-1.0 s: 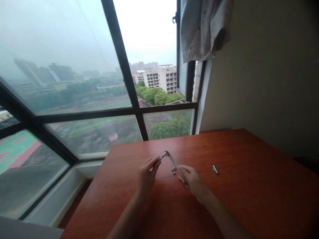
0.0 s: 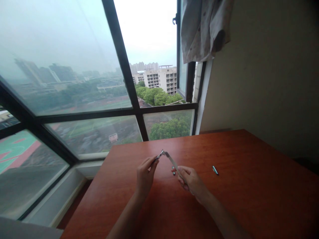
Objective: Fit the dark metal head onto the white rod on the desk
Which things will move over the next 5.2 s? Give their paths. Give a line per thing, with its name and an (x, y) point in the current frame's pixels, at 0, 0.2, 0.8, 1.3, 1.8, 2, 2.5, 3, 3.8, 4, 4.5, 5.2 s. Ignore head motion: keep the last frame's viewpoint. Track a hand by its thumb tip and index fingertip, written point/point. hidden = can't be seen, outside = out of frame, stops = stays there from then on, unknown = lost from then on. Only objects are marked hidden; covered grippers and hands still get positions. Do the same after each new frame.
metal razor handle: (158, 158) (158, 158) (158, 158) (161, 160) (162, 161) (162, 163) (162, 164) (162, 169) (165, 170) (164, 167) (165, 167) (159, 159)
white toothbrush with dark bristles: (175, 165) (175, 165) (176, 165) (177, 165) (179, 163) (178, 164) (179, 164) (180, 163) (181, 163) (182, 162) (182, 162) (178, 164)
left hand: (158, 162)/(160, 158) (158, 162)/(159, 158) (159, 162)/(160, 159) (162, 164)/(164, 161) (163, 164)/(164, 165) (165, 165)/(166, 170) (164, 163)/(166, 165) (166, 164)/(169, 166) (167, 166)/(171, 168) (164, 165)/(168, 167) (166, 164)/(169, 165) (162, 163)/(163, 160)
right hand: (178, 166)/(172, 172) (178, 167)/(172, 171) (178, 166)/(172, 171) (179, 167)/(172, 168) (179, 167)/(175, 166) (179, 167)/(175, 165) (181, 166)/(178, 163) (182, 165)/(178, 163) (183, 165)/(179, 162) (184, 164)/(180, 161) (183, 164)/(178, 163) (180, 165)/(174, 169)

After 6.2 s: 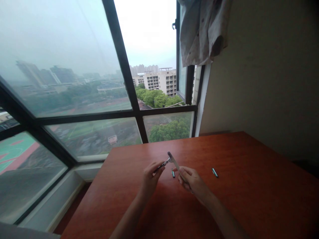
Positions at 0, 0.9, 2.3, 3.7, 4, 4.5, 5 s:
right hand: (180, 168)/(173, 172) (179, 169)/(172, 172) (181, 168)/(176, 166) (183, 168)/(179, 167) (182, 170)/(179, 168) (183, 170)/(179, 169) (182, 166)/(176, 172)

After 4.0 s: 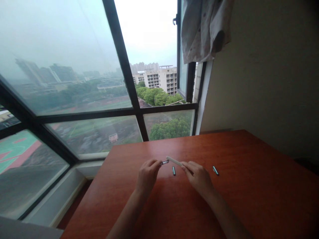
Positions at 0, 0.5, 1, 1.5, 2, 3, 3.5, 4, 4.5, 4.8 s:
metal razor handle: (163, 163) (163, 163) (162, 162) (157, 158) (159, 159) stops
right hand: (183, 167)/(180, 166) (183, 167)/(180, 167) (182, 164)/(177, 169) (180, 167)/(173, 172) (179, 165)/(173, 170) (180, 165)/(173, 168) (180, 166)/(175, 165) (181, 166)/(177, 165) (181, 166)/(177, 165) (184, 163)/(180, 167)

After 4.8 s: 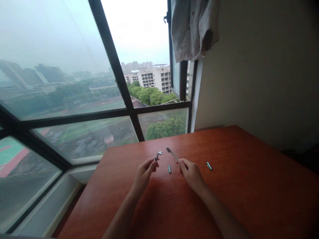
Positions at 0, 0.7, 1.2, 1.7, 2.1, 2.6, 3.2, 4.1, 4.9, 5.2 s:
metal razor handle: (156, 159) (162, 161) (161, 161) (161, 161) (160, 162) (161, 163) (169, 168) stops
white toothbrush with dark bristles: (177, 160) (201, 165) (204, 167) stops
dark razor blade cartridge: (169, 169) (169, 169) (169, 169) (169, 169) (169, 169) (174, 170) (179, 159) (178, 161) stops
left hand: (157, 162)/(159, 161) (162, 165)/(164, 166) (162, 165)/(164, 166) (162, 165)/(165, 165) (161, 165)/(163, 165) (163, 166)/(164, 166) (171, 173)/(173, 168) (172, 174)/(174, 168) (172, 174)/(174, 179) (171, 173)/(174, 174)
right hand: (179, 161)/(175, 165) (203, 165)/(202, 167) (207, 172)/(206, 172) (204, 170)/(203, 167) (173, 174)/(170, 166) (176, 171)/(175, 171) (185, 163)/(178, 156) (184, 166)/(177, 156) (181, 168)/(175, 159) (181, 164)/(177, 158)

